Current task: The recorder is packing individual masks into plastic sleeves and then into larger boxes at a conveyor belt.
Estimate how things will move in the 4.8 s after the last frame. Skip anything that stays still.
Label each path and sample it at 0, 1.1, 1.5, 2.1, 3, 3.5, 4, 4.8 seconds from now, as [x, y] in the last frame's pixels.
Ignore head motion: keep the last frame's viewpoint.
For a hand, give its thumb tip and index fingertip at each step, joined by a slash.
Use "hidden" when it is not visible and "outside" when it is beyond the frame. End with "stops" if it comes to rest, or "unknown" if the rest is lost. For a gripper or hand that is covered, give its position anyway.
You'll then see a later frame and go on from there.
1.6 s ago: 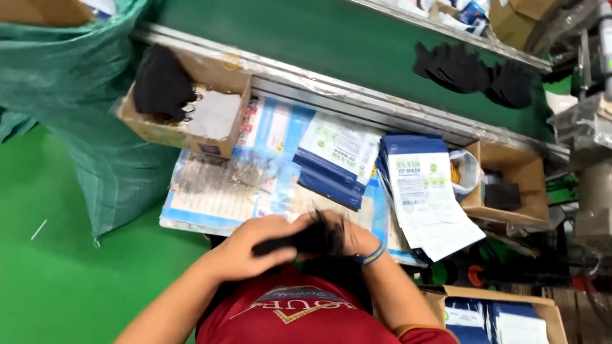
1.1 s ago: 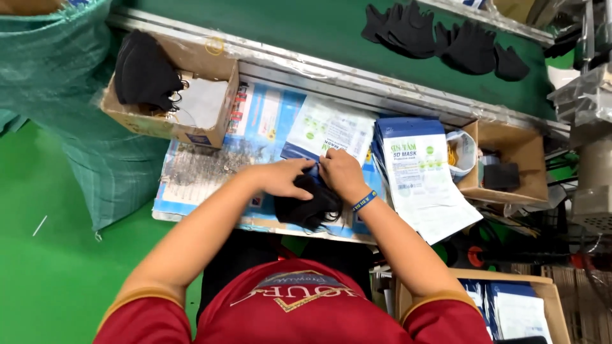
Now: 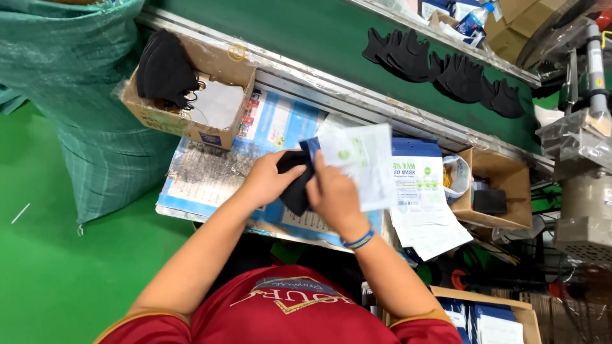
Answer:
white and blue plastic sleeve: [352, 167] [330, 242] [326, 230] [334, 223] hidden hidden hidden hidden
stack of black masks: [400, 54] [400, 54] [400, 54] [400, 54] [385, 38] [360, 43] [306, 98] [280, 225]
left hand: [302, 172]/[302, 159] [319, 248]/[318, 246] [318, 236]/[319, 230] [323, 217]/[315, 211] [283, 96]/[282, 91] [357, 75]/[340, 56] [295, 134]/[290, 97] [271, 219]/[270, 196]
right hand: [311, 180]/[317, 155] [324, 227]/[323, 200] [328, 215]/[329, 213] [340, 216]/[342, 217] [385, 60]/[400, 53] [354, 93]/[359, 77] [326, 138]/[318, 128] [283, 216]/[294, 205]

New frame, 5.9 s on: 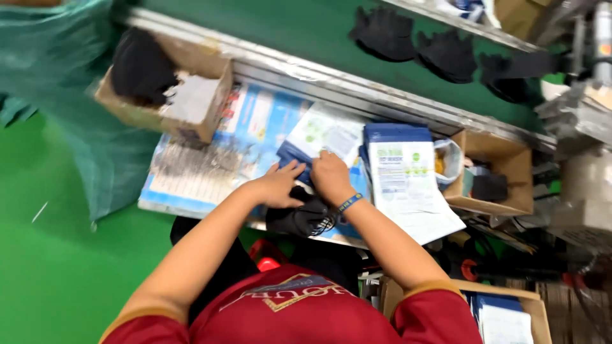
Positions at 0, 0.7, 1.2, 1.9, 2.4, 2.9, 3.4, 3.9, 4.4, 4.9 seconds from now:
stack of black masks: [301, 214] [278, 183] [262, 186] hidden hidden hidden hidden hidden hidden hidden
white and blue plastic sleeve: [320, 140] [318, 157] [307, 155] [299, 226] [313, 246] [322, 232] [334, 233] [334, 238] hidden hidden
left hand: [299, 207]/[295, 184] [276, 175]/[281, 158] [270, 171]/[268, 168] [294, 237]/[303, 232] [306, 228]/[309, 209] [306, 227]/[297, 225] [307, 233]/[296, 229] [319, 232]/[302, 230] [235, 98]/[239, 95] [295, 173]/[278, 147]
right hand: [316, 170]/[316, 165] [314, 160]/[307, 150] [278, 185]/[277, 159] [271, 262]/[261, 250] [319, 222]/[314, 218] [344, 212]/[338, 205] [356, 218]/[355, 215] [362, 214]/[356, 211] [346, 183]/[349, 166] [325, 177]/[347, 158]

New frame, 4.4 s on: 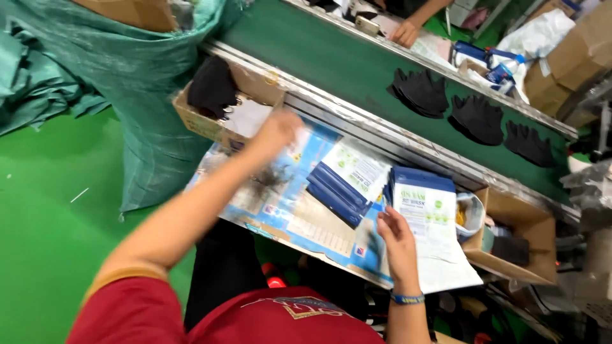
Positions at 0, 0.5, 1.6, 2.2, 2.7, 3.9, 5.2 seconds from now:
stack of black masks: [419, 93] [419, 93] [353, 78] [328, 154] [275, 201] [322, 265] [334, 232]
white and blue plastic sleeve: [350, 177] [355, 187] [347, 192] [347, 192] [347, 192] [351, 184] [353, 180]
left hand: [297, 130]/[300, 128] [333, 206]/[321, 179] [351, 70]/[326, 70] [314, 179]/[311, 105] [277, 217]/[264, 182] [325, 253]/[325, 231] [333, 226]/[345, 204]
right hand: [382, 224]/[386, 208] [359, 216]/[383, 202] [359, 95]/[368, 89] [337, 175]/[335, 162] [278, 222]/[286, 194] [347, 216]/[348, 211] [342, 202]/[346, 196]

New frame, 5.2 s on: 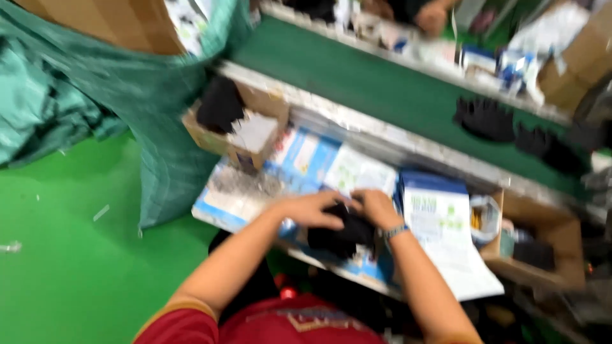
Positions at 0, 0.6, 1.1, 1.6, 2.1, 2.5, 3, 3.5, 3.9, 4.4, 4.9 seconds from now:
stack of black masks: [339, 232] [308, 247] [321, 266] [314, 222] [303, 217] [304, 222] [309, 224] hidden hidden hidden hidden
white and blue plastic sleeve: [359, 182] [356, 195] [355, 188] [359, 201] [356, 209] [347, 199] [349, 213] [333, 267] [325, 254] [369, 219] hidden
stack of black masks: [485, 118] [485, 118] [485, 118] [485, 118] [485, 118] [485, 118] [485, 118] [485, 118] [485, 118] [485, 118] [428, 92]
left hand: [338, 226]/[350, 205] [306, 241]/[321, 217] [323, 258]/[324, 244] [307, 217]/[319, 203] [311, 215]/[310, 208] [305, 216]/[302, 204] [312, 229]/[319, 221] [319, 290]/[321, 284] [321, 254]/[319, 246] [339, 192]/[341, 190] [307, 150]/[311, 146]
right hand: [348, 203]/[352, 197] [340, 222]/[341, 218] [344, 210]/[348, 207] [348, 203]/[338, 198] [310, 220]/[314, 196] [320, 233]/[313, 204] [310, 244]/[310, 219] [336, 277]/[332, 261] [352, 232]/[352, 222] [421, 205]/[417, 198] [428, 115]/[447, 109]

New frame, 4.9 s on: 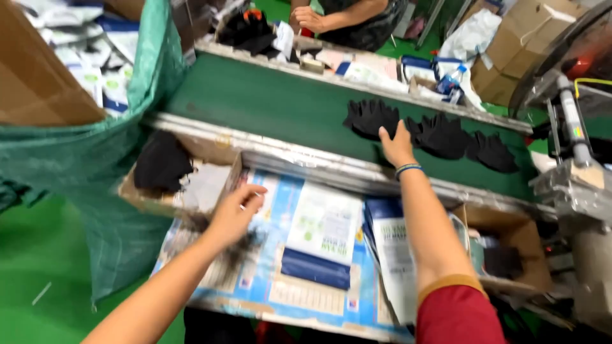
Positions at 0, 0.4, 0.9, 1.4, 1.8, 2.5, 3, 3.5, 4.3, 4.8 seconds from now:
stack of black masks: [373, 118] [304, 117] [267, 212] [266, 281] [281, 321] [315, 305] [317, 317] [291, 289] hidden hidden
white and blue plastic sleeve: [322, 232] [322, 232] [322, 232] [322, 232] [322, 232] [319, 214] [327, 220] [343, 279] [279, 288] [334, 341]
left hand: [258, 199]/[263, 192] [309, 117]/[279, 108] [261, 222]/[248, 167] [258, 271]/[257, 249] [268, 322]/[279, 295] [323, 297]/[323, 273] [321, 308]/[320, 286] [279, 284]/[288, 266] unknown
right hand: [378, 133]/[394, 123] [310, 132]/[318, 120] [279, 225]/[280, 208] [277, 271]/[273, 262] [307, 296]/[303, 282] [329, 249]/[331, 246] [326, 250]/[327, 237] [316, 268]/[310, 258] [225, 318]/[232, 280] outside/[246, 326]

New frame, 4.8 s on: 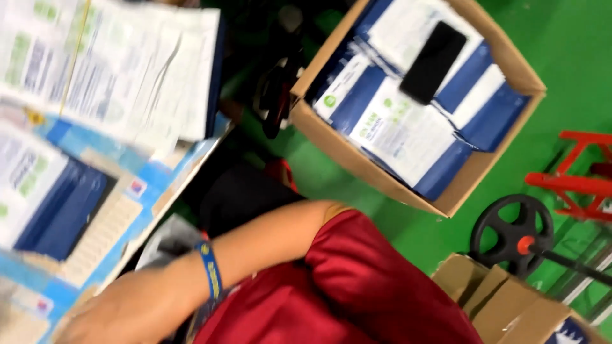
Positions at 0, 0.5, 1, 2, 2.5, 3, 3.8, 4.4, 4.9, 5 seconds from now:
white and blue plastic sleeve: [172, 250] outside outside hidden hidden hidden hidden hidden hidden hidden
stack of black masks: hidden hidden hidden outside outside outside [66, 343] outside outside outside
white and blue plastic sleeve: [43, 196] [43, 196] [43, 196] [43, 196] [43, 196] [43, 196] [7, 186] [32, 206] outside outside
right hand: outside/[106, 339] outside/[110, 328] [76, 227]/[74, 223] outside outside [73, 278]/[38, 264] [105, 191]/[95, 189] [1, 210]/outside [30, 289]/outside [35, 299]/outside

